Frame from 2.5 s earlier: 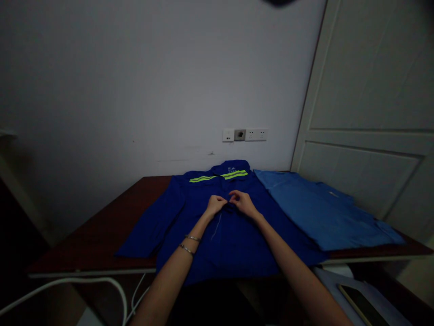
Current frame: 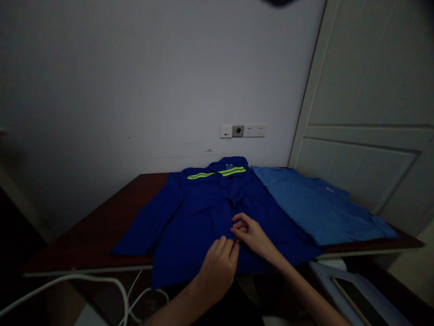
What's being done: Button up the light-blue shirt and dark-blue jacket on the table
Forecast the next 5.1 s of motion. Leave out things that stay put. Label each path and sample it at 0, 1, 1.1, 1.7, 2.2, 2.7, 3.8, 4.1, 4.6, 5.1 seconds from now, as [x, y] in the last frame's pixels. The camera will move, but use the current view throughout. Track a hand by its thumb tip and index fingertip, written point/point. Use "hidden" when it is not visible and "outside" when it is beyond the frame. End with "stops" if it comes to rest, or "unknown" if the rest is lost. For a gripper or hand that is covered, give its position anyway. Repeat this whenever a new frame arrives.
left hand: [235, 259]/[242, 247] [220, 212]/[221, 212] [217, 211]/[216, 210] [212, 214]/[210, 213] [218, 211]/[220, 211] [228, 222]/[234, 221] [230, 219]/[234, 219] stops
right hand: [231, 230]/[232, 223] [237, 222]/[236, 219] [239, 221]/[236, 221] [228, 219]/[231, 219] [245, 209]/[245, 211] [242, 215]/[238, 215] [238, 216]/[235, 216] [237, 217]/[234, 217] stops

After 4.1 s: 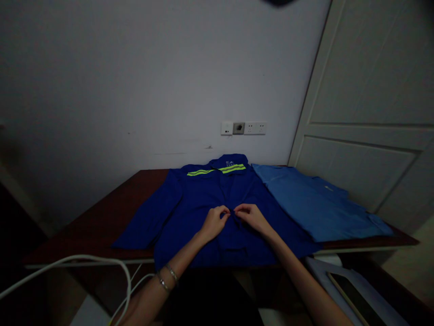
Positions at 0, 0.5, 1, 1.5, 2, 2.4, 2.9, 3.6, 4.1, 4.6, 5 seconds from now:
left hand: [229, 214]/[232, 215] [229, 214]/[232, 214] [229, 213]/[232, 214] [227, 213]/[228, 211] [227, 213]/[225, 208] [226, 212]/[225, 208] [224, 213]/[226, 213] [229, 215]/[229, 209] [228, 216]/[230, 214] [227, 215]/[230, 214] [228, 223]/[229, 224]
right hand: [236, 213]/[234, 213] [235, 213]/[233, 213] [235, 215]/[231, 212] [233, 212]/[230, 212] [234, 212]/[228, 206] [233, 213]/[227, 202] [233, 212]/[229, 197] [234, 211]/[231, 196] [233, 212]/[231, 198] [233, 212]/[231, 202] [247, 239]/[241, 235]

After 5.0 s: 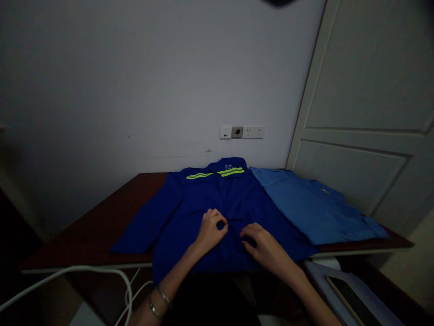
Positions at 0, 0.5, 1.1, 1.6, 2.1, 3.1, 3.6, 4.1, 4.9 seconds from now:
left hand: [226, 226]/[228, 226] [234, 246]/[237, 244] [242, 255]/[244, 252] [242, 242]/[246, 241] [241, 242]/[237, 238] [235, 218]/[232, 217] [235, 213]/[228, 209] [233, 203]/[228, 198] [230, 205]/[225, 201]
right hand: [245, 241]/[239, 238] [244, 257]/[238, 248] [257, 235]/[251, 231] [252, 229]/[248, 228] [245, 232]/[240, 231] [242, 218]/[239, 211] [241, 209]/[237, 206] [239, 197]/[235, 195] [236, 200]/[233, 198]

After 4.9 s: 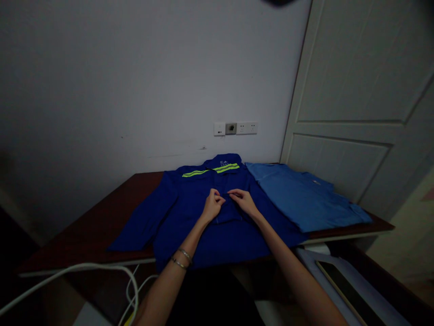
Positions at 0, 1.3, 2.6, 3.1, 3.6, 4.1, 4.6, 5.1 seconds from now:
left hand: [225, 200]/[220, 197] [221, 199]/[225, 197] [225, 199]/[224, 203] [225, 200]/[225, 201] [226, 201]/[225, 204] [228, 203]/[228, 203] [228, 205]/[230, 204] [193, 170]/[195, 170]
right hand: [230, 195]/[227, 194] [228, 198]/[225, 195] [226, 196]/[220, 194] [228, 189]/[227, 189] [225, 197]/[225, 196] [231, 198]/[229, 200] [232, 200]/[230, 201] [232, 232]/[231, 232]

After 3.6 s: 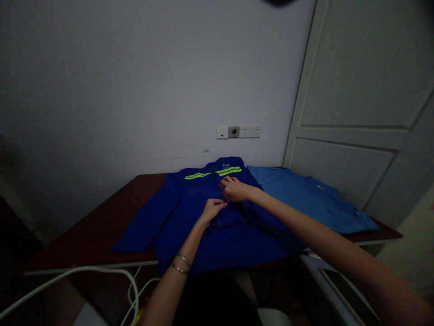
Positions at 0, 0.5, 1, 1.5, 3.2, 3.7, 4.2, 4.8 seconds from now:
dark-blue jacket with reflective stripes: [220, 216] [221, 216] [221, 215] [220, 218] [211, 209] [210, 197] [210, 194] [209, 189]
left hand: [229, 204]/[227, 207] [230, 206]/[230, 206] [231, 208]/[232, 207] [196, 172]/[198, 173] [106, 164]/[102, 165] [144, 142]/[142, 141] [178, 145]/[180, 143] [96, 98]/[102, 92]
right hand: [228, 200]/[228, 199] [233, 201]/[231, 203] [234, 203]/[232, 204] [235, 236]/[233, 236] [188, 183]/[187, 186] [193, 175]/[189, 168] [186, 170]/[187, 153] [194, 161]/[194, 160]

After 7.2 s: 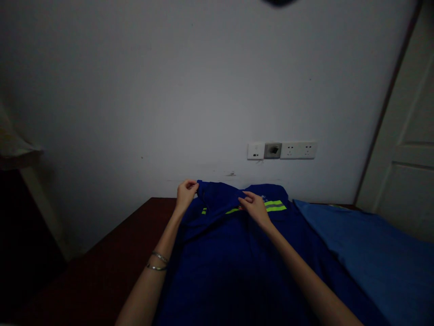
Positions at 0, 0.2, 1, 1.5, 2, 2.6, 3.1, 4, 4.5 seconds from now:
left hand: [201, 184]/[198, 185] [207, 188]/[204, 189] [221, 195]/[221, 195] [228, 196]/[225, 195] [224, 198]/[228, 194] [226, 199]/[227, 188] [224, 193]/[221, 195] [221, 191]/[223, 191] [216, 201]/[214, 207]
right hand: [238, 198]/[238, 194] [237, 196]/[237, 188] [232, 195]/[233, 186] [230, 196]/[232, 190] [231, 196]/[234, 190] [229, 196]/[230, 190] [228, 197]/[227, 194] [223, 201]/[222, 203] [220, 207]/[220, 209]

